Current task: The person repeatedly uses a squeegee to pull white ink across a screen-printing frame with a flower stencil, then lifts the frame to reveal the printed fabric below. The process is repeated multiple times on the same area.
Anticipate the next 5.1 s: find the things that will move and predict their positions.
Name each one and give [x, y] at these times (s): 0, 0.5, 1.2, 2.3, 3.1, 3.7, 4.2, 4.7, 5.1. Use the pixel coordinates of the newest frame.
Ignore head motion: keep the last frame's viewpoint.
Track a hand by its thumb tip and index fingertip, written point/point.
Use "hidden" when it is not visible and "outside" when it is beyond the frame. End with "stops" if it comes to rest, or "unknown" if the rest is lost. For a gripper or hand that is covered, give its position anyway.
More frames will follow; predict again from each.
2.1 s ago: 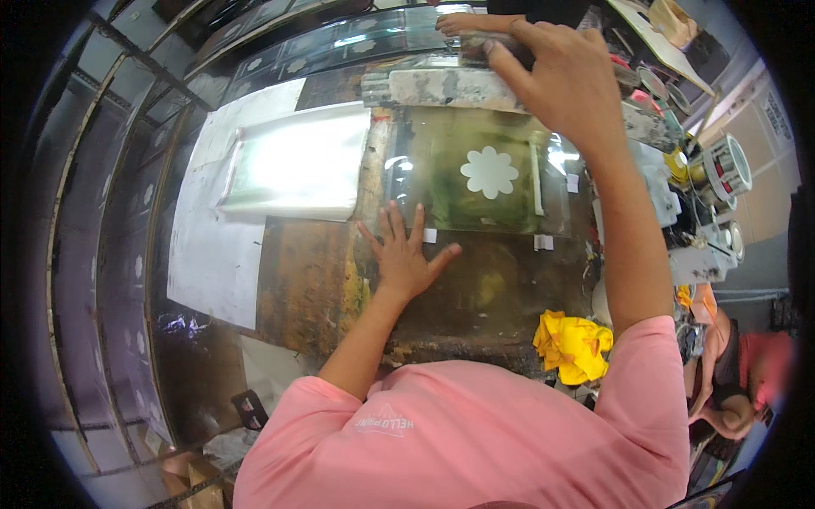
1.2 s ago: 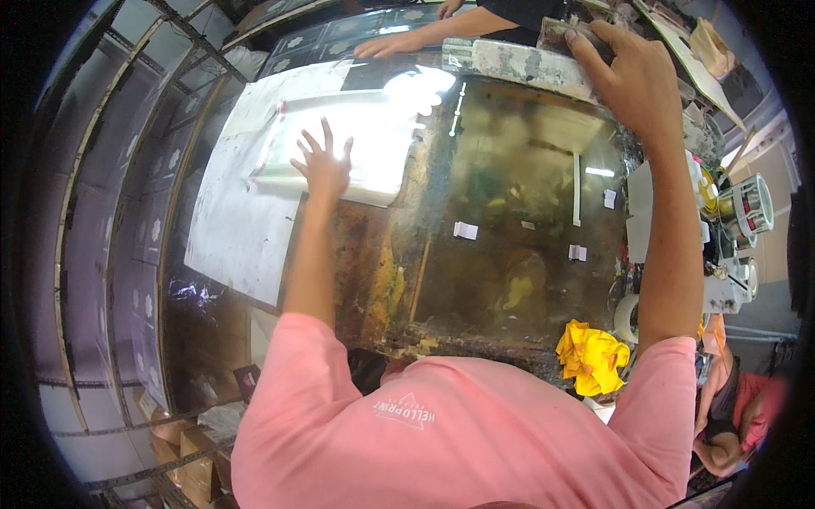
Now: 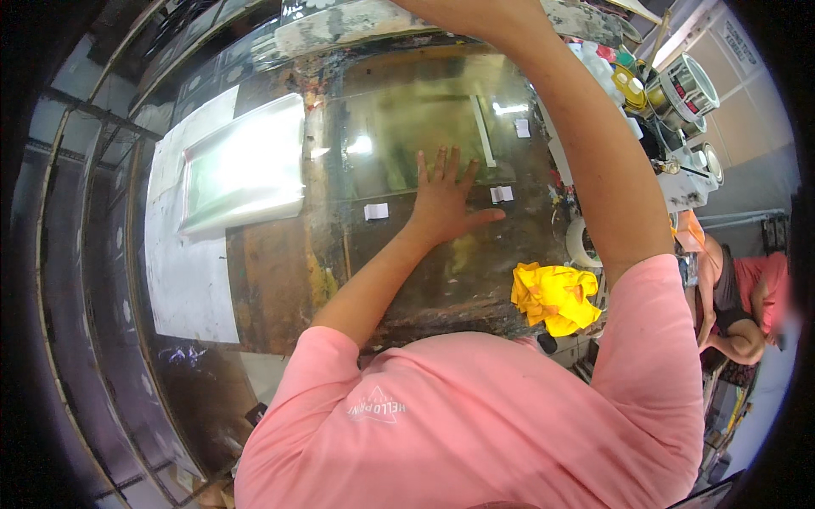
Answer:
screen-printing frame: [401, 23] [402, 32] [398, 24] [433, 126] [430, 118] [390, 38] [386, 20] [392, 35] [402, 39]
wooden squeegee: hidden hidden hidden [428, 76] [447, 172] outside outside outside outside
clear plastic sheet: [414, 143] [430, 140] [412, 161] hidden hidden [401, 138] [233, 150] stops
left hand: [497, 217]/[468, 159] [513, 227]/[487, 163] [483, 183]/[440, 134] [407, 234]/[350, 188] [400, 208]/[345, 175] [409, 215]/[356, 182] [299, 163]/[281, 144] [72, 190]/[79, 156] [139, 416]/[105, 274]
right hand: outside outside outside [407, 87]/[416, 77] [429, 183]/[446, 160] [386, 2]/outside outside outside [377, 4]/outside

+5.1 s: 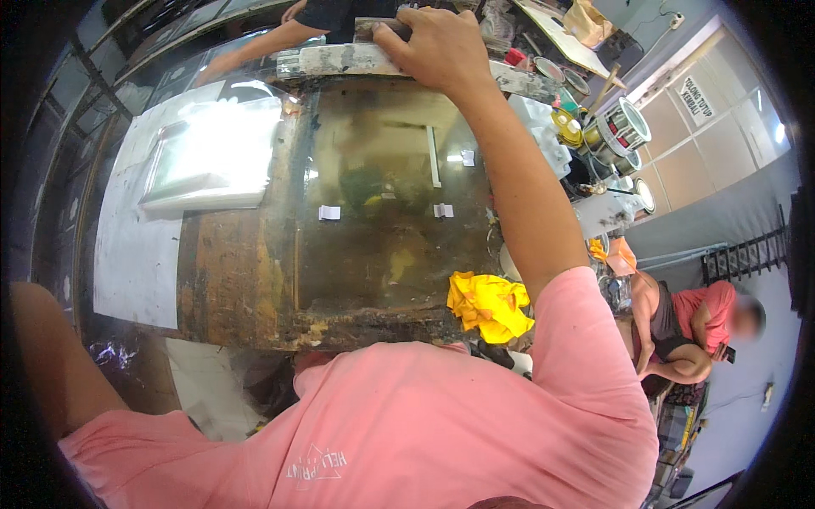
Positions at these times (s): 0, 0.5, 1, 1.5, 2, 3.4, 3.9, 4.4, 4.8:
screen-printing frame: [388, 61] [383, 61] [394, 63] [378, 63] [387, 65] [383, 46] [380, 38] [389, 44] [390, 46]
wooden squeegee: [392, 29] [392, 31] [395, 33] [389, 32] [390, 35] [401, 17] [390, 9] hidden hidden
clear plastic sheet: hidden hidden hidden hidden hidden [207, 156] [287, 147] [380, 151] [380, 158]
left hand: [115, 233]/[159, 105] [130, 238]/[156, 133] [126, 249]/[146, 144] [126, 256]/[137, 144] [127, 263]/[132, 143] [255, 183]/[246, 168] [317, 162]/[310, 155] [435, 237]/[411, 178] [445, 249]/[422, 193]
right hand: [379, 29]/[408, 32] [379, 33]/[408, 36] [382, 32]/[411, 35] [377, 31]/[405, 37] [374, 37]/[403, 41] [395, 15]/[423, 18] [387, 7]/[417, 19] outside/[414, 18] outside/[415, 8]

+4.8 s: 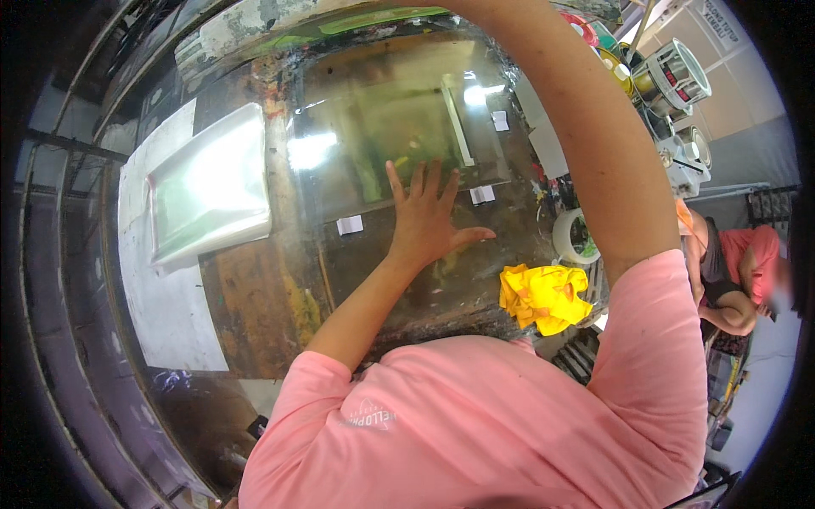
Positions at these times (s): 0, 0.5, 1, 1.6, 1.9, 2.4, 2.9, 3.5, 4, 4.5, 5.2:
screen-printing frame: [357, 15] [345, 24] [373, 76] [408, 121] [401, 124] [404, 118] [412, 82] outside [347, 20] [346, 17] [354, 22]
wooden squeegee: hidden hidden [374, 30] [428, 191] [397, 80] [413, 121] [425, 94] outside outside outside hidden
clear plastic sheet: [392, 146] [397, 148] [387, 196] [387, 196] [387, 196] [387, 196] [387, 196] [397, 131] [279, 127] stops
clear plastic sheet: hidden hidden hidden hidden hidden hidden hidden hidden hidden [199, 201] [334, 154]
left hand: [489, 236]/[453, 171] [491, 236]/[457, 170] [347, 157]/[298, 127] [382, 242]/[328, 209] [382, 245]/[324, 206] [377, 239]/[314, 200] [336, 182]/[272, 153] [376, 180]/[330, 157] [227, 177]/[200, 167] [259, 205]/[239, 197] [429, 205]/[394, 168]
right hand: outside outside [349, 45]/[389, 12] [406, 212]/[407, 186] [370, 96]/[379, 82] [383, 140]/[390, 122] [364, 126]/[392, 98] outside outside outside outside

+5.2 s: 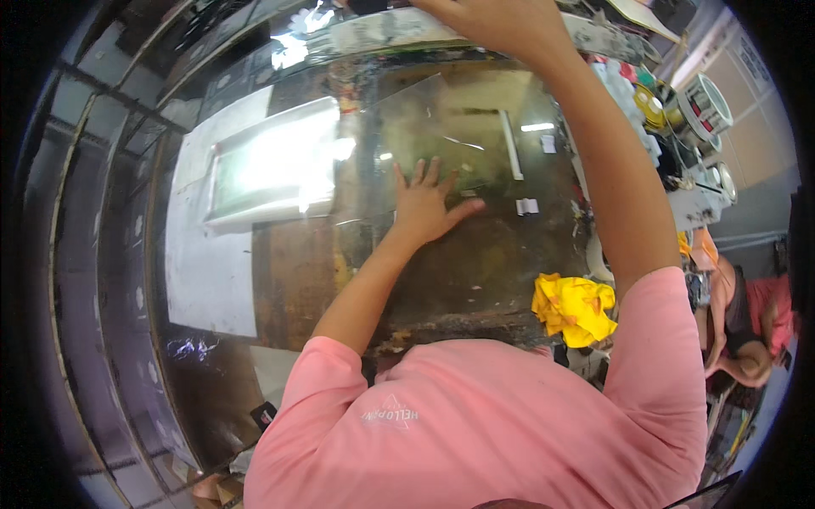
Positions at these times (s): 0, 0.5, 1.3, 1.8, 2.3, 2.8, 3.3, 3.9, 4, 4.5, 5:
screen-printing frame: [439, 33] [444, 30] [432, 52] [463, 126] [464, 129] [459, 121] [465, 93] [436, 20] [435, 19] [426, 23] [428, 32]
wooden squeegee: hidden hidden hidden [474, 195] [457, 81] [479, 148] [483, 71] [460, 26] [455, 19] outside outside
clear plastic sheet: [401, 146] [453, 146] [453, 154] [453, 154] [453, 154] [453, 154] [453, 154] [460, 128] [446, 116] stops
left hand: [478, 207]/[450, 171] [533, 240]/[516, 173] [437, 137]/[393, 114] [429, 228]/[378, 185] [431, 235]/[380, 185] [432, 228]/[379, 181] [407, 149]/[341, 121] [415, 153]/[381, 125] [370, 136]/[344, 116] [274, 173]/[245, 164] [304, 183]/[296, 180]
right hand: outside/[456, 1] outside [423, 15]/[467, 15] [464, 209]/[470, 192] [434, 91]/[444, 84] [456, 162]/[467, 146] [436, 77]/[462, 62] outside outside outside outside

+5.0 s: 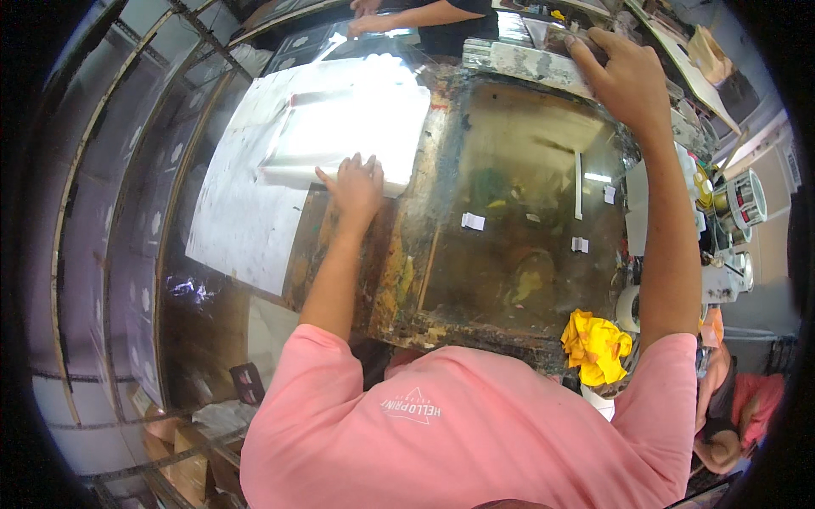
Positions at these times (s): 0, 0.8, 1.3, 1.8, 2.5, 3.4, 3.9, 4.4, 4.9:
screen-printing frame: [554, 69] [565, 77] [555, 78] [561, 78] [567, 112] [555, 151] [542, 164] [537, 162] [547, 157]
wooden squeegee: [573, 41] hidden hidden hidden hidden [567, 165] [545, 213] [545, 113] [548, 211]
clear plastic sheet: [346, 140] [527, 174] [526, 180] [534, 181] [537, 181] [537, 181] hidden hidden hidden
left hand: [376, 164]/[366, 158] [568, 269]/[562, 209] [572, 275]/[566, 218] [566, 230]/[550, 177] [562, 234]/[540, 165] [498, 196]/[458, 152] [483, 254]/[453, 203] [486, 250]/[452, 189] [493, 231]/[452, 180]
right hand: [571, 43]/[588, 38] [567, 22]/[590, 41] [567, 9]/[591, 23] [567, 28]/[591, 43] [558, 78]/[584, 77] [541, 166]/[557, 153] [525, 223]/[532, 203] [522, 111]/[530, 103] [530, 214]/[547, 197]

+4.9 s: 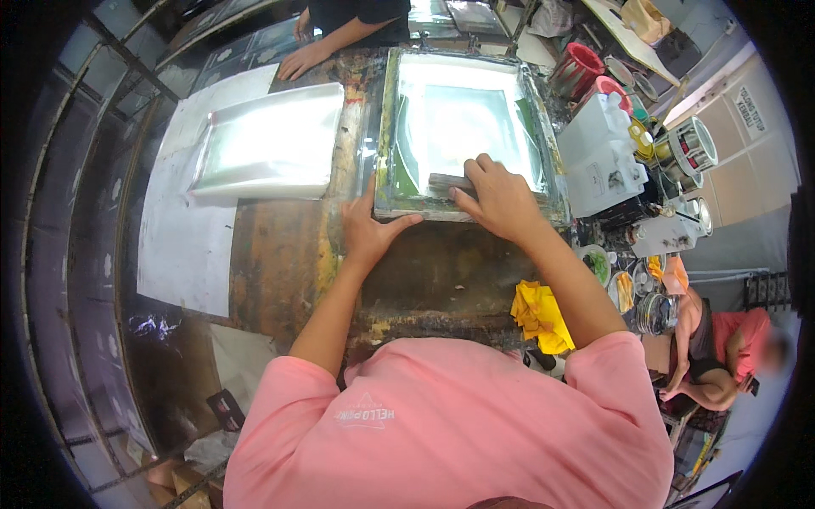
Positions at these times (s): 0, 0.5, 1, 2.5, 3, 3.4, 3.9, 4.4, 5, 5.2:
screen-printing frame: [466, 132] [474, 65] [465, 26] [453, 33] [472, 47] [453, 48] [445, 51] [469, 56] [460, 58] [452, 56]
wooden squeegee: [474, 187] [490, 33] hidden hidden hidden hidden hidden hidden hidden hidden
clear plastic sheet: hidden [464, 144] [462, 122] [261, 34] hidden hidden hidden hidden hidden hidden
clear plastic sheet: hidden hidden hidden [298, 127] [440, 154] [448, 159] stops
left hand: [421, 217]/[372, 172] [422, 194]/[370, 147] [391, 140]/[361, 116] [369, 147]/[357, 146] [494, 229]/[470, 168] [529, 243]/[506, 180] [531, 242]/[510, 183] [524, 236]/[499, 183] [524, 229]/[493, 176] [523, 230]/[492, 175]
right hand: [455, 193]/[471, 173] [466, 34]/[494, 29] outside/[501, 3] outside/[502, 10] outside/[501, 4] outside outside [467, 2]/[495, 15] stops

